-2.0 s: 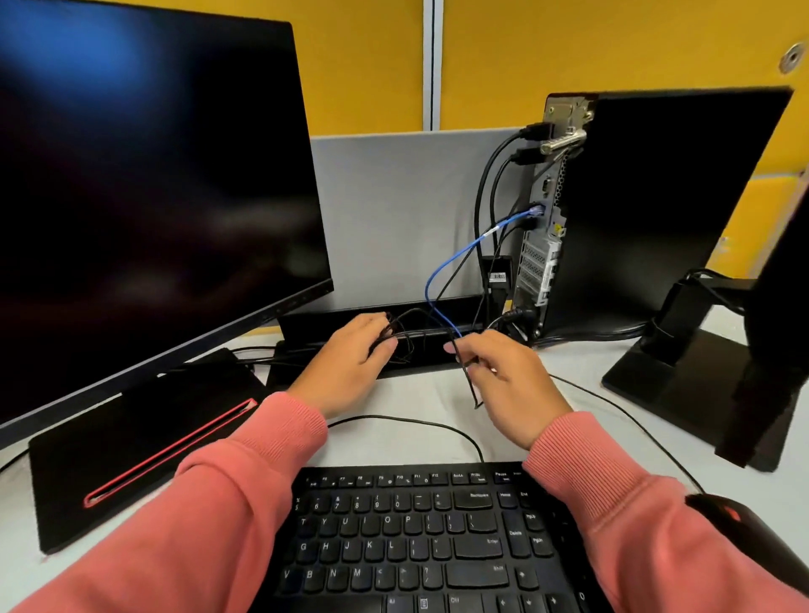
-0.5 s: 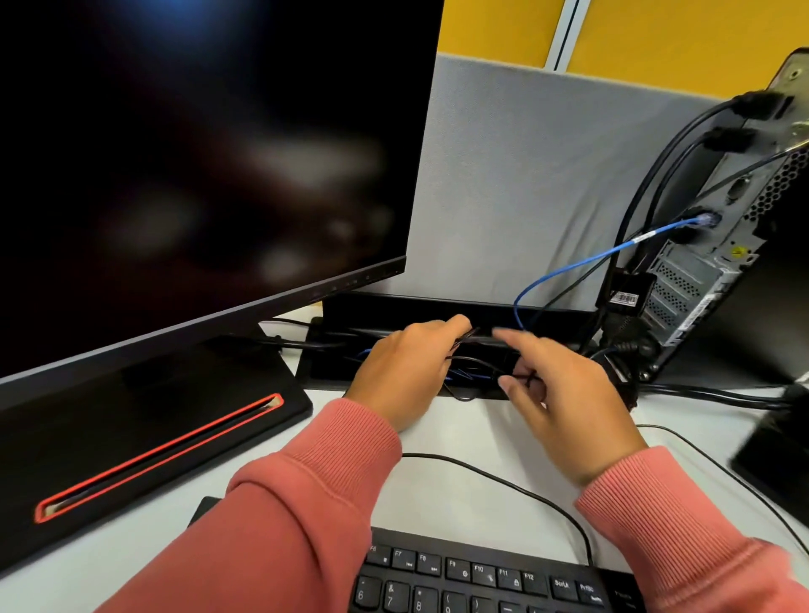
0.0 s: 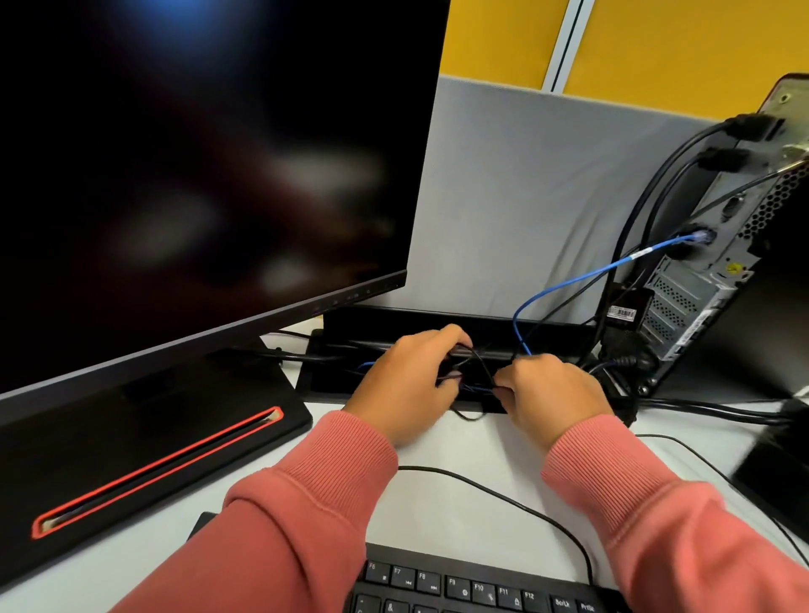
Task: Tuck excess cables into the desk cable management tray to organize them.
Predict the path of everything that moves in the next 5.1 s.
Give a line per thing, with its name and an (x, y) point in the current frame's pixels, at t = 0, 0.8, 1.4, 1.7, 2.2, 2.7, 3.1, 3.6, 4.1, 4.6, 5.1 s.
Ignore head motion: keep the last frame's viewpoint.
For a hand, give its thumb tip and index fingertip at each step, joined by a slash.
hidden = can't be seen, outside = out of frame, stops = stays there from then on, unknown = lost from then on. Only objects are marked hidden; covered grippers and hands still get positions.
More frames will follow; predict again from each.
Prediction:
thin black mouse cable: (475, 367) (476, 383) (472, 382) (469, 386) (472, 390) (472, 392) (473, 393) (497, 388) (645, 436) (585, 439) (565, 425)
left hand: (454, 375)/(471, 348) (471, 387)/(474, 363) (451, 372)/(463, 370) (445, 377)/(461, 381) (467, 387)/(461, 402) (462, 390)/(471, 391) (466, 391)/(468, 393) (476, 390)/(497, 381) (532, 424)/(605, 409) (506, 421)/(513, 403) (520, 401)/(483, 406)
right hand: (498, 372)/(498, 375) (500, 413)/(486, 385) (526, 391)/(476, 359) (516, 396)/(465, 370) (516, 402)/(465, 377) (511, 401)/(460, 390) (510, 399)/(469, 385) (554, 422)/(502, 389) (686, 476)/(669, 424) (685, 468)/(650, 420) (627, 427)/(621, 437)

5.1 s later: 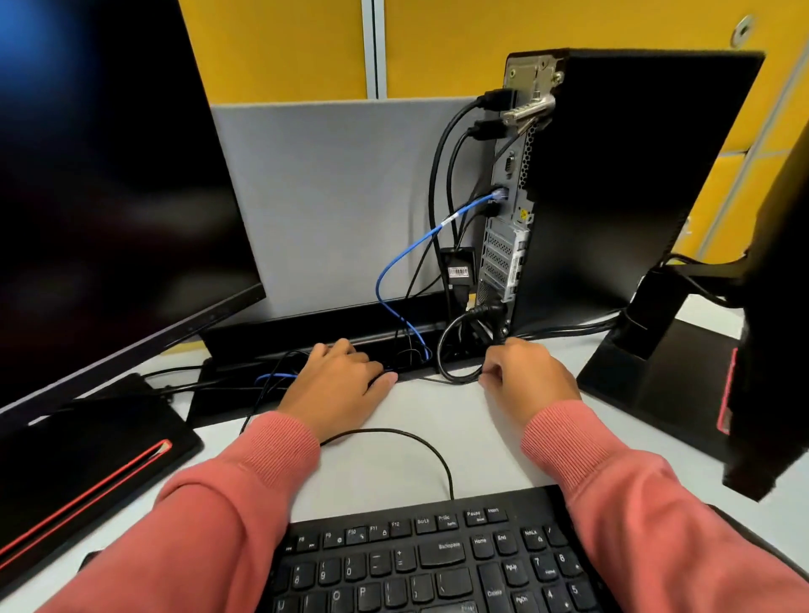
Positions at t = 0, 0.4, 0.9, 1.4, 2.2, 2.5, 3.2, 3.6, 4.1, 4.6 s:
thin black mouse cable: (442, 380) (443, 377) (448, 378) (451, 376) (472, 370) (483, 367) (491, 363) stops
left hand: (395, 371)/(379, 385) (388, 367)/(380, 382) (384, 365)/(378, 382) (387, 367)/(382, 380) (382, 375)/(391, 364) (378, 374)/(390, 358) (362, 377)/(388, 334) (367, 373)/(387, 360) (365, 384)/(384, 367) (343, 363)/(362, 352)
right hand: (489, 367)/(487, 376) (497, 364)/(498, 373) (491, 371)/(487, 350) (493, 362)/(493, 334) (410, 387)/(390, 363) (408, 365)/(404, 362) (397, 370)/(388, 357) (411, 361)/(394, 346) (402, 359)/(391, 360) (416, 365)/(389, 352)

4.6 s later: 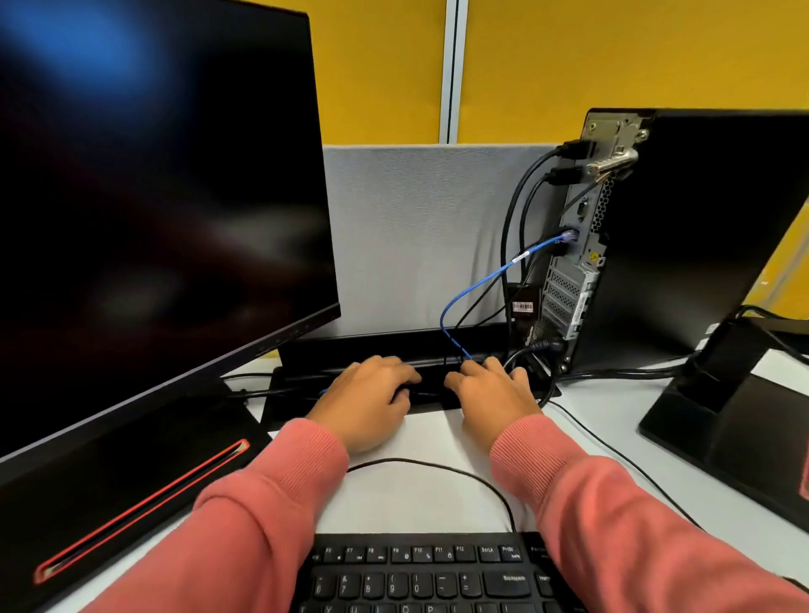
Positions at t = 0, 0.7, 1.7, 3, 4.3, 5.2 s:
thin black mouse cable: (546, 401) (584, 419) stops
thin black keyboard cable: (423, 463) (367, 469) (369, 452) (383, 460) (375, 452) (372, 448)
left hand: (405, 385)/(422, 375) (309, 422)/(328, 392) (364, 393)/(375, 388) (375, 391)/(372, 371) (359, 385)/(366, 373) (345, 380)/(363, 372)
right hand: (475, 394)/(447, 378) (432, 447)/(421, 462) (400, 390)/(379, 372) (403, 390)/(381, 373) (385, 385)/(379, 369) (382, 386)/(379, 371)

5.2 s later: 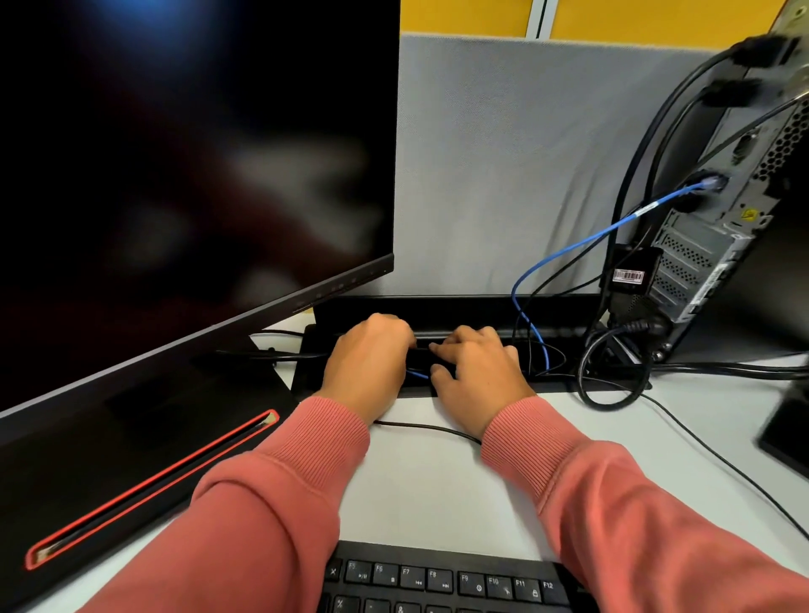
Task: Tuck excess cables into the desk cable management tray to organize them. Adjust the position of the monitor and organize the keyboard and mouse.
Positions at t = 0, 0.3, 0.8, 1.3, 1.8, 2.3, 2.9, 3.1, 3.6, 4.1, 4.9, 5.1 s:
thin black keyboard cable: (417, 426) (419, 423) (562, 481) stops
black monitor with stand: (789, 432) (789, 432) (789, 432) (789, 432) (789, 432) (789, 432) outside outside outside outside outside outside
black keyboard: (417, 583) (417, 583) (417, 583) (466, 588) outside outside outside outside outside outside outside outside
left hand: (388, 346)/(409, 338) (403, 330)/(413, 324) (419, 433)/(427, 372) outside outside outside outside outside (752, 254)/(780, 206) (708, 274)/(679, 235) outside outside
right hand: (433, 358)/(428, 339) (445, 360)/(433, 335) (522, 385)/(498, 363) outside/(742, 559) outside outside outside outside outside outside outside outside

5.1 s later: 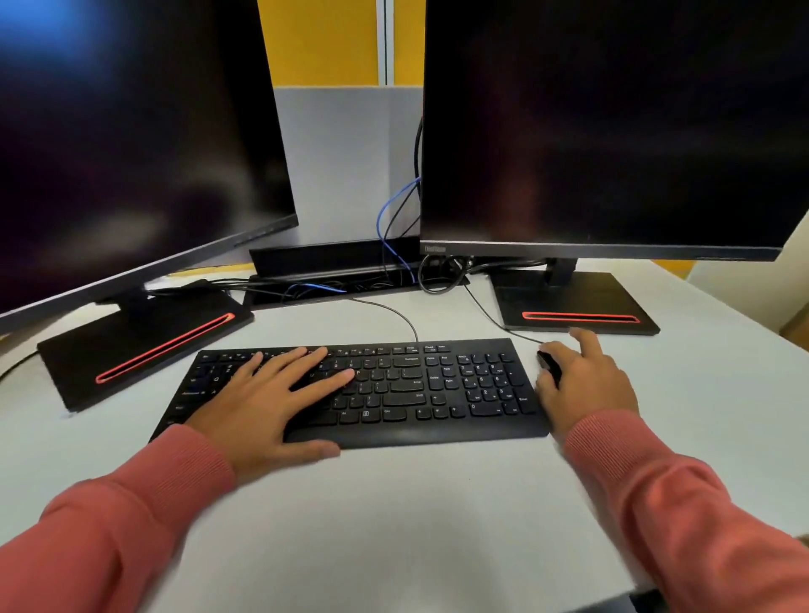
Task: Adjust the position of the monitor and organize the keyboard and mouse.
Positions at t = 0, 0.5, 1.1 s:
black mouse with red wheel: (559, 373) (569, 386) (569, 386)
left hand: (340, 445)/(353, 369) (377, 385)/(373, 347) (364, 395)/(359, 362)
right hand: (546, 373)/(546, 356) (430, 386)/(429, 359) (430, 395)/(433, 364)

